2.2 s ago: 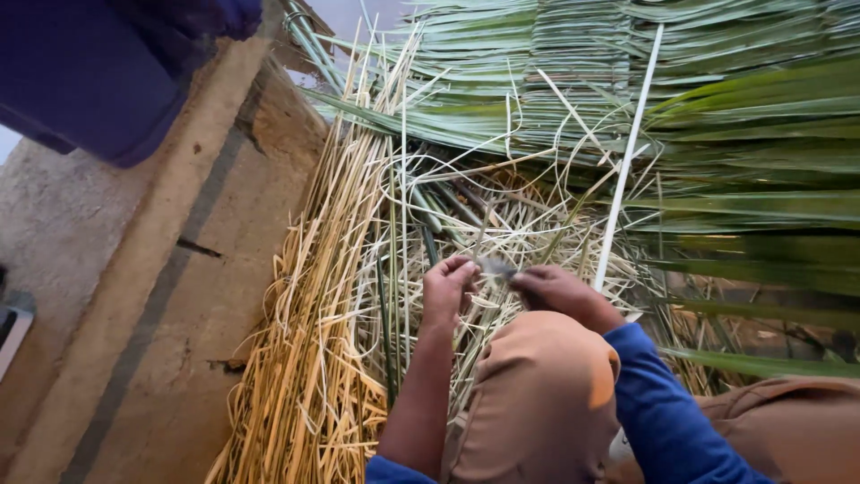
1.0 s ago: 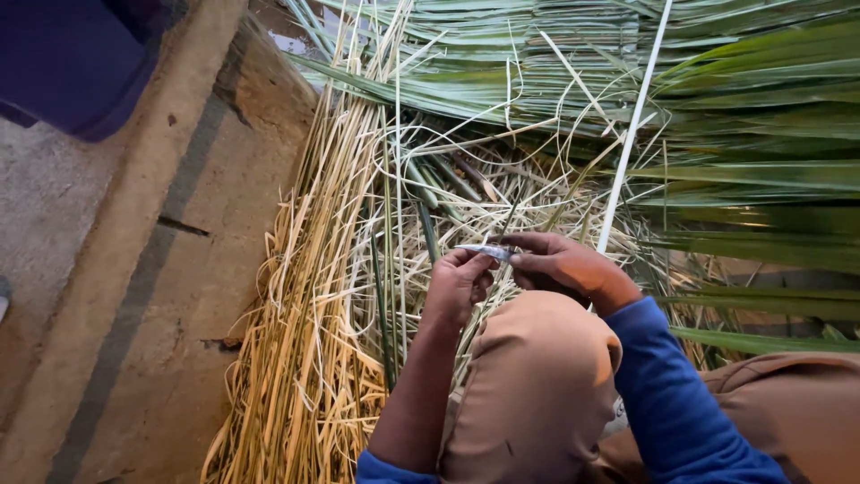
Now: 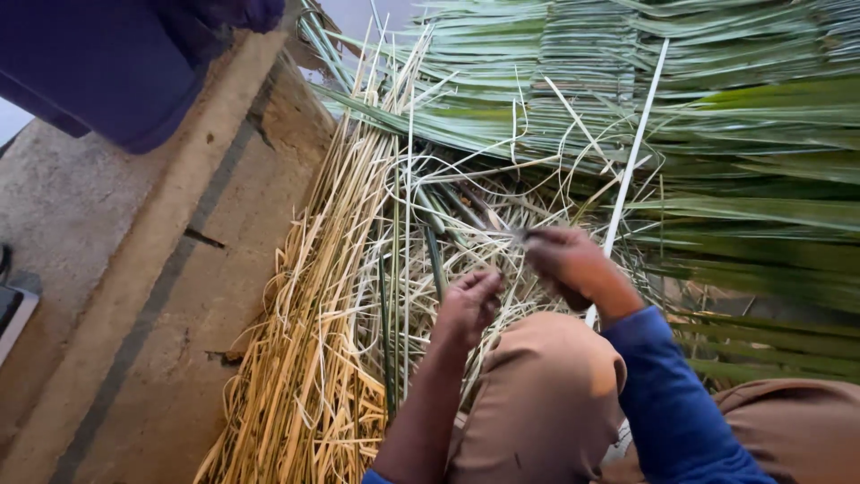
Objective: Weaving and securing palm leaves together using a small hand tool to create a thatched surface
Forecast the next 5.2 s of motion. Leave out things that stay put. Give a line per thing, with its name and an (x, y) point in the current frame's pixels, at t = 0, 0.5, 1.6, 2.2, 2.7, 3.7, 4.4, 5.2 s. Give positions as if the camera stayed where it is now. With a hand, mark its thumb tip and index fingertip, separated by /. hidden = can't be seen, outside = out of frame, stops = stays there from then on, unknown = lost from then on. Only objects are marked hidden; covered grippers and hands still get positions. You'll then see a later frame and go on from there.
small knife with wooden handle: (527, 237) (518, 259) (616, 193) (561, 240) (522, 273) (554, 252) (525, 276) (535, 268)
thin green binding strip: (508, 262) (517, 257) (534, 283) (500, 261) (523, 265) (536, 275) (506, 247) (541, 259)
left hand: (493, 274)/(495, 277) (503, 272)/(506, 268) (505, 309)/(507, 302) (493, 276)/(497, 271) (510, 285)/(512, 283) (524, 294)/(529, 290) (514, 260)/(508, 264) (528, 278)/(534, 276)
right hand: (535, 243)/(529, 229) (529, 268)/(520, 261) (613, 201)/(615, 196) (567, 245)/(561, 235) (530, 277)/(525, 272) (559, 257)/(555, 252) (532, 289)/(529, 238) (544, 268)/(534, 259)

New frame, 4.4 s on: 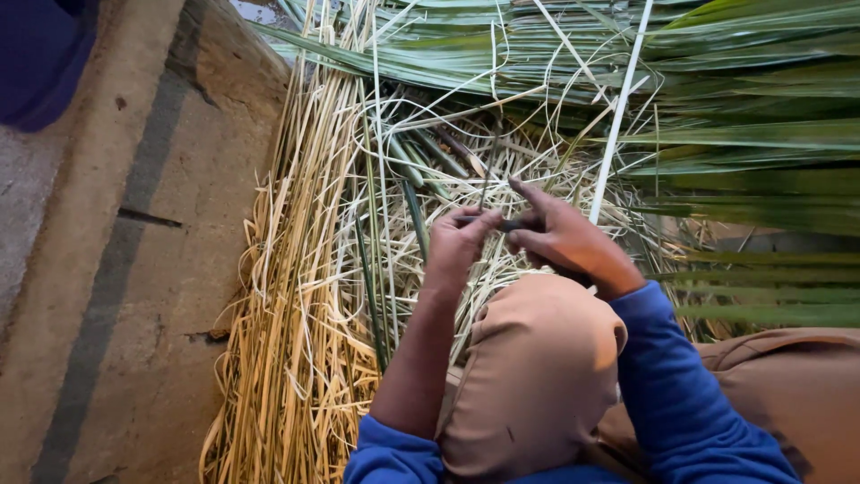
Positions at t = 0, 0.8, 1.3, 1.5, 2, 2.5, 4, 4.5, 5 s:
small knife with wooden handle: (507, 226) (517, 217) (528, 206) (579, 159) (511, 223) (526, 209) (500, 232) (551, 177) (537, 202)
thin green binding strip: (484, 195) (523, 207) (518, 229) (512, 239) (511, 219) (511, 232) (505, 214) (507, 238) (519, 223)
left hand: (494, 210)/(488, 213) (509, 229)/(516, 226) (507, 250)/(512, 248) (499, 262)/(506, 260) (502, 242)/(509, 242) (502, 250)/(507, 247) (490, 245)/(493, 245) (493, 267)/(497, 264) (507, 244)/(511, 231)
right hand: (515, 240)/(508, 183) (526, 216)/(515, 207) (535, 208)/(531, 204) (584, 167)/(581, 161) (518, 224)/(512, 216) (531, 211)/(525, 200) (511, 232)/(500, 229) (556, 184)/(553, 177) (546, 204)/(534, 188)

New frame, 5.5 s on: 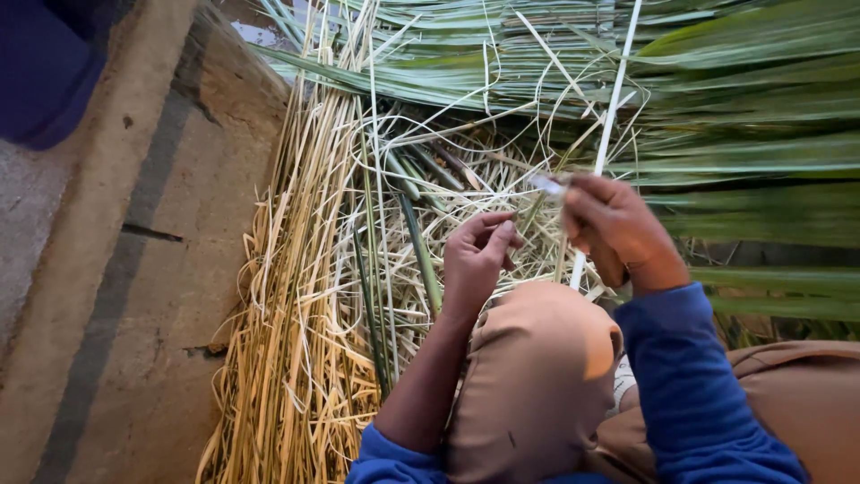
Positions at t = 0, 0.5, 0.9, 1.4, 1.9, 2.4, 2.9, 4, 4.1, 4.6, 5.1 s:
small knife with wooden handle: (562, 192) (542, 239) (531, 260) (526, 273) (531, 247) (527, 243) (525, 239) (522, 235) (521, 233) (610, 220) (576, 223)
thin green binding strip: (524, 219) (532, 229) (522, 248) (516, 257) (503, 251) (516, 236) (522, 230) (523, 224) (522, 224) (530, 222) (511, 239)
left hand: (508, 224)/(512, 218) (520, 241)/(521, 229) (515, 265)/(518, 254) (514, 276)/(517, 272) (484, 262)/(489, 252) (501, 246)/(505, 235) (506, 244)/(508, 238) (510, 237)/(515, 232) (511, 238)/(516, 234) (507, 251)/(511, 247) (497, 253)/(481, 239)
right hand: (575, 196)/(556, 180) (552, 239)/(528, 217) (545, 260)/(524, 247) (544, 269)/(526, 259) (544, 243)/(522, 226) (537, 241)/(518, 231) (535, 239)/(523, 224) (535, 234)/(526, 219) (536, 233)/(528, 219) (599, 185)/(590, 171) (571, 205)/(556, 184)

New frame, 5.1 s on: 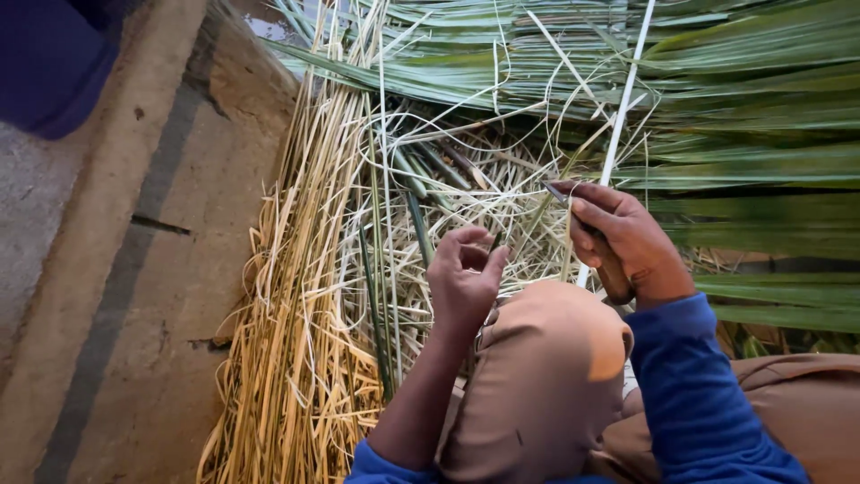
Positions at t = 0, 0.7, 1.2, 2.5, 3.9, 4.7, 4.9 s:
small knife with wooden handle: (583, 223) (533, 241) (528, 234) (562, 233) (549, 236) (574, 168) (591, 182)
thin green binding strip: (517, 238) (525, 230) (528, 224) (503, 259) (482, 192) (548, 184) (551, 187)
left hand: (503, 252)/(487, 238) (513, 240)/(492, 217) (520, 242)/(497, 219) (467, 238)/(467, 241) (476, 224)/(475, 213) (538, 211)/(542, 185) (539, 212)/(546, 183)
right hand: (579, 205)/(564, 184) (544, 238)/(526, 219) (540, 233)/(528, 218) (555, 210)/(546, 199) (546, 254)/(549, 256) (579, 179)/(584, 207) (574, 192)/(592, 200)

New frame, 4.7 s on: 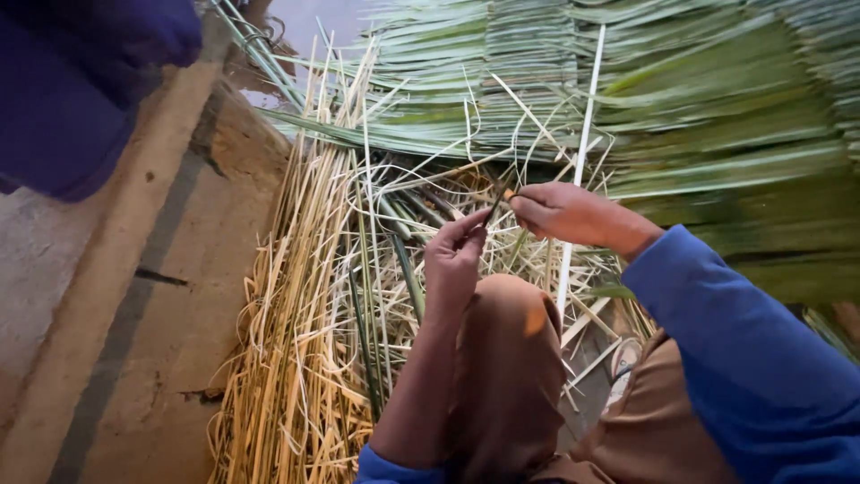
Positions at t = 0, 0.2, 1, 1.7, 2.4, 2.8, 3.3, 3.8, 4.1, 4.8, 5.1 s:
small knife with wooden handle: (513, 196) (526, 206) (498, 225) (493, 242) (489, 249) (490, 246) (493, 244) (530, 227) (535, 226) hidden hidden
thin green binding strip: (492, 211) (495, 213) (485, 233) (484, 247) (477, 253) (478, 252) (479, 249) (455, 235) (463, 242) (518, 209) (516, 210)
left hand: (487, 235)/(486, 212) (488, 236)/(490, 211) (476, 257)/(478, 236) (476, 257)/(478, 246) (473, 264)/(477, 255) (475, 263)/(480, 251) (479, 262)/(480, 247) (448, 244)/(454, 222) (463, 245)/(466, 217) (497, 234)/(509, 206) (494, 232)/(505, 206)
right hand: (518, 205)/(527, 229) (512, 215)/(531, 221) (489, 240)/(512, 244) (487, 257)/(484, 241) (483, 259)/(490, 251) (483, 256)/(487, 248) (484, 254)/(504, 249) (524, 262)/(538, 243) (518, 246)/(521, 220) (534, 206)/(541, 190) (529, 217)/(539, 206)

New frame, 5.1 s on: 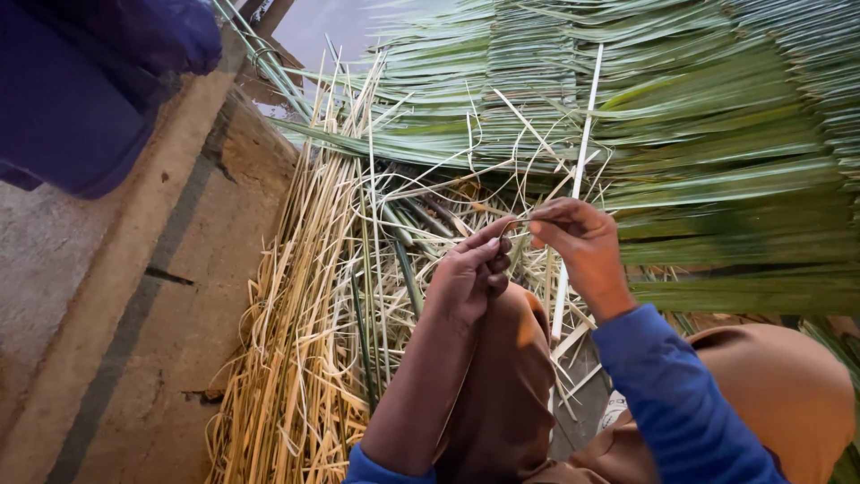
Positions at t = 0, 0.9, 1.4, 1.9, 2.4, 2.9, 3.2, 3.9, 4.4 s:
thin green binding strip: (519, 222) (510, 238) (501, 254) (511, 236) (507, 233) (497, 241) (502, 240) (498, 248) (496, 252)
left hand: (496, 242)/(508, 218) (492, 241)/(505, 215) (508, 205)/(523, 215) (508, 171)/(516, 214) (501, 168)/(509, 217) (467, 175)/(486, 217) (461, 186)/(477, 220) (449, 191)/(468, 220) (446, 194)/(464, 219)
right hand: (530, 229)/(541, 218) (516, 243)/(521, 243) (547, 227)/(555, 223) (533, 225)/(544, 223) (524, 223)/(531, 219) (530, 223)/(539, 222) (538, 210)/(540, 207) (513, 235)/(513, 234) (501, 250)/(504, 246)

